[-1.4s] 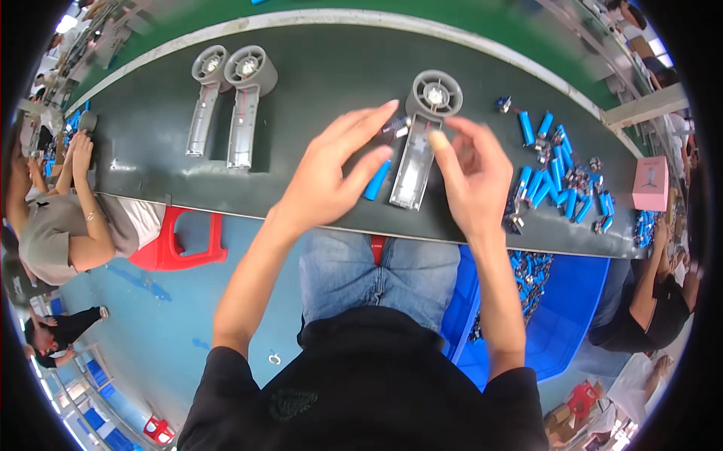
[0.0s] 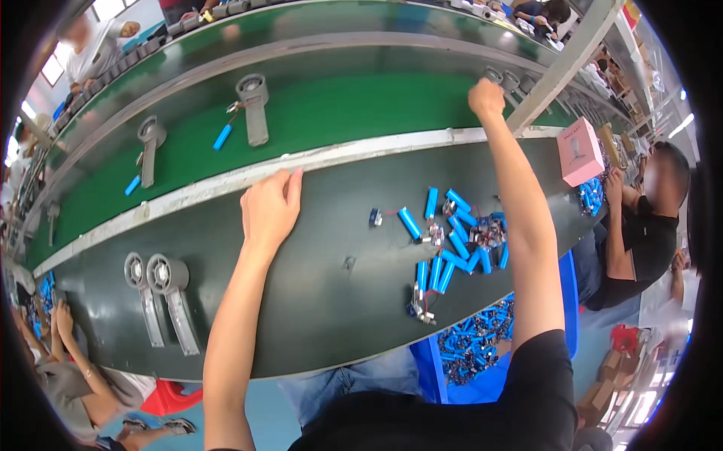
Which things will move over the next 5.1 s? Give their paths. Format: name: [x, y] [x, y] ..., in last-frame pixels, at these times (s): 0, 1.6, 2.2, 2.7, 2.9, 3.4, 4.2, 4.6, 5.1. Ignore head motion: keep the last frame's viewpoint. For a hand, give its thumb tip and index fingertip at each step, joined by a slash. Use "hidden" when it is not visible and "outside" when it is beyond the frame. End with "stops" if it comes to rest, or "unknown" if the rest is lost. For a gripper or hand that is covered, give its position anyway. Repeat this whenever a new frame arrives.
grey handheld fan housing: [493, 78] [310, 307] [296, 338] stops
blue battery with circuit board: [409, 223] [394, 232] [269, 368] [279, 327] [284, 368] [299, 344] stops
left hand: [297, 169]/[281, 194] [315, 291]/[303, 252] [267, 334]/[266, 316] [304, 315]/[305, 310] [292, 305]/[299, 308] [286, 315]/[284, 293] [291, 330]/[295, 310] [288, 326]/[295, 307] [286, 324]/[293, 306]
right hand: [475, 86]/[479, 89] [397, 226]/[395, 195] [340, 312]/[327, 301] [322, 316]/[313, 299] [310, 307]/[306, 300] [310, 302]/[313, 298] [311, 306]/[312, 301] stops

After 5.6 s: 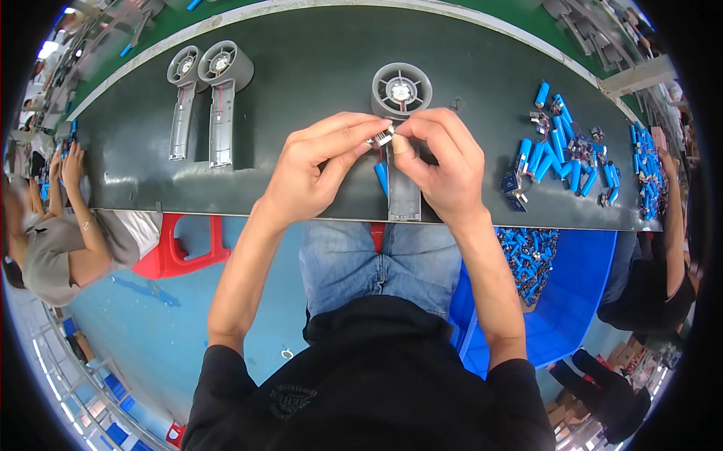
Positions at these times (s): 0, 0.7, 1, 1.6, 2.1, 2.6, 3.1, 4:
grey handheld fan housing: [402, 138] [402, 138] [402, 138] [405, 112] outside outside outside outside
blue battery with circuit board: [382, 176] [376, 174] [378, 173] [362, 145] outside outside stops
grey handheld fan housing: hidden hidden hidden [542, 0] [542, 0] outside [423, 98] [374, 121]
left hand: [363, 146]/[385, 126] [365, 147]/[387, 124] [364, 145]/[387, 123] [363, 83]/[385, 75] outside outside [434, 74]/[403, 16] [396, 106]/[416, 79]
right hand: [399, 138]/[407, 129] [399, 137]/[408, 128] [399, 134]/[407, 126] [411, 123]/[418, 123] outside [530, 18]/[547, 23] [493, 113]/[502, 100] [448, 131]/[456, 100]

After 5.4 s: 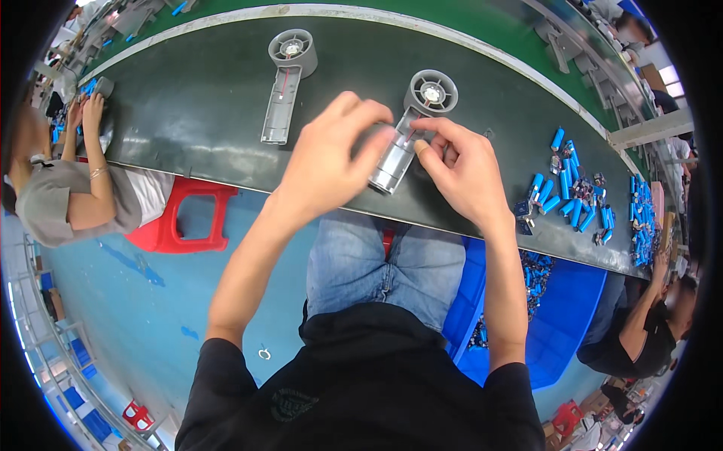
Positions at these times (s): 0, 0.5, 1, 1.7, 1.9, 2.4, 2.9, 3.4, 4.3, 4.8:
blue battery with circuit board: hidden [383, 126] [389, 123] [398, 119] [369, 144] [393, 153] [394, 159] [391, 160] [384, 162] [387, 155]
left hand: [381, 133]/[383, 121] [395, 145]/[396, 136] [399, 131]/[393, 124] [395, 138]/[406, 119] [393, 136]/[407, 115] [389, 145]/[409, 120] [393, 144]/[411, 123] [392, 145]/[412, 123] [385, 145]/[410, 129] [388, 142]/[410, 120]
right hand: [423, 148]/[417, 126] [416, 143]/[409, 123] [414, 136]/[414, 124] stops

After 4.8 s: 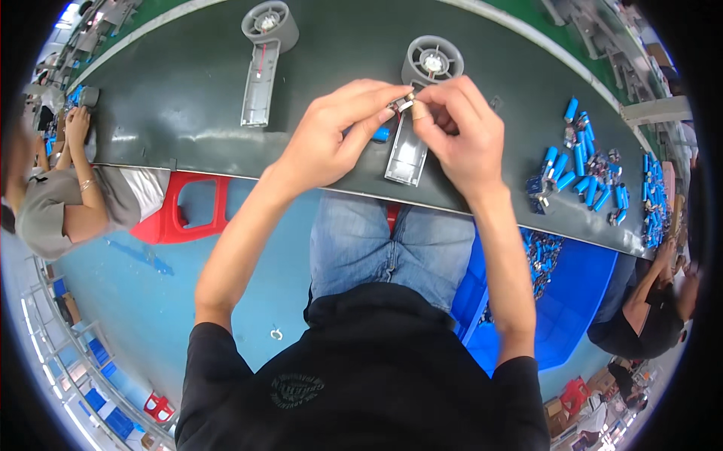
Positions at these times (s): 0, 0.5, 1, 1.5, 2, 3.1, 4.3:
grey handheld fan housing: [419, 110] [429, 4] outside outside stops
blue battery with circuit board: [381, 133] [369, 5] outside outside stops
grey handheld fan housing: hidden outside outside outside outside [175, 71] [175, 71]
grey handheld fan housing: hidden outside outside outside [374, 3] [328, 22] [328, 22]
grey handheld fan housing: hidden [568, 5] [568, 5] [568, 5] [568, 5] outside [147, 79]
grey handheld fan housing: hidden [606, 42] [606, 42] [606, 42] [606, 42] [575, 17] [390, 24]
grey handheld fan housing: hidden hidden [627, 50] [627, 50] [627, 50] [627, 50] [580, 12]
left hand: [383, 116]/[408, 91] [358, 15]/outside outside outside [215, 20]/outside outside outside
right hand: [419, 107]/[426, 98] [433, 23]/[439, 40] outside outside [348, 34]/[381, 19] [566, 25]/[562, 34] [566, 23]/[559, 24]

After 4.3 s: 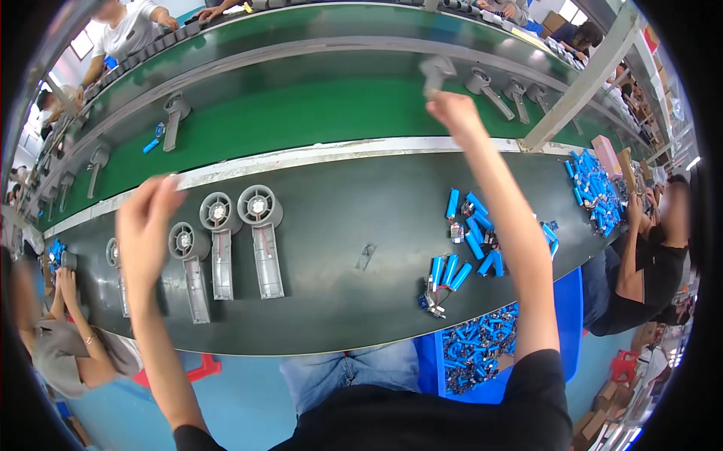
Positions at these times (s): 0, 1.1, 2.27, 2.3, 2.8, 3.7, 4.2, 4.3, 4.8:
grey handheld fan housing: [435, 81] [96, 256] [101, 268] [101, 268] [101, 268] hidden hidden hidden hidden
grey handheld fan housing: [488, 91] [322, 185] [306, 234] stops
grey handheld fan housing: [517, 100] [517, 100] [428, 79] [418, 78] [230, 95] [157, 252] stops
grey handheld fan housing: hidden hidden [517, 88] [517, 88] [518, 98] [121, 230] [84, 269] [98, 263] [99, 268]
left hand: [170, 181]/[177, 184] [104, 268]/[98, 263] [434, 76]/[416, 92] [430, 75]/[415, 90] [246, 126]/[232, 120] [150, 232]/[153, 239] [87, 272]/[91, 270] [99, 269]/[105, 273] [85, 292]/[81, 288]
right hand: [433, 94]/[429, 98] [342, 203]/[359, 175] [423, 90]/[419, 101] [422, 89]/[416, 104] [500, 99]/[508, 107] [154, 244]/[165, 199] [411, 152]/[429, 124] [476, 138]/[489, 125] [521, 98]/[540, 101]

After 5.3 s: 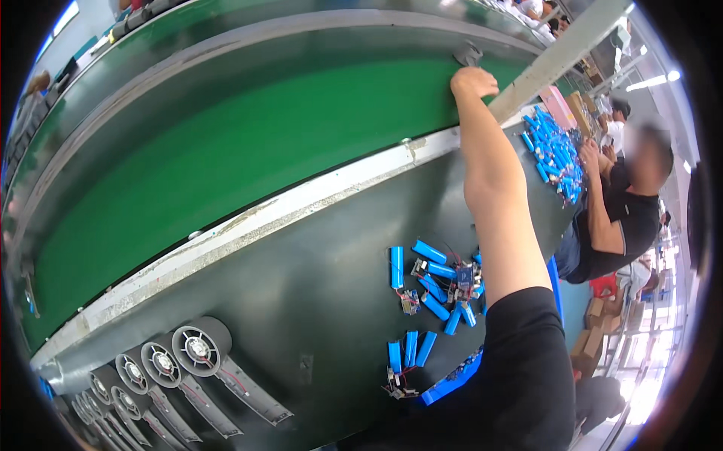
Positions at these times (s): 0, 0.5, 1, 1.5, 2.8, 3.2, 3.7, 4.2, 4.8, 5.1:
grey handheld fan housing: [90, 416] [97, 429] stops
grey handheld fan housing: [470, 61] [415, 144] [361, 407] [357, 392] [353, 424] stops
blue battery with circuit board: hidden hidden hidden [423, 347] outside [315, 432] [310, 428] [305, 424] [340, 439] [342, 441]
left hand: outside outside [367, 418]/[306, 407] [359, 394]/[325, 374] outside [322, 436]/[324, 424] [335, 424]/[336, 420] [326, 419]/[330, 416] [327, 431]/[318, 408] [334, 420]/[321, 416]
right hand: [475, 70]/[489, 76] [441, 193]/[456, 162] [387, 436]/[395, 410] [440, 354]/[440, 339] [392, 413]/[383, 402] [362, 412]/[358, 405] [352, 410]/[339, 392] [346, 408]/[341, 414] [351, 406]/[354, 409] [354, 403]/[356, 405]

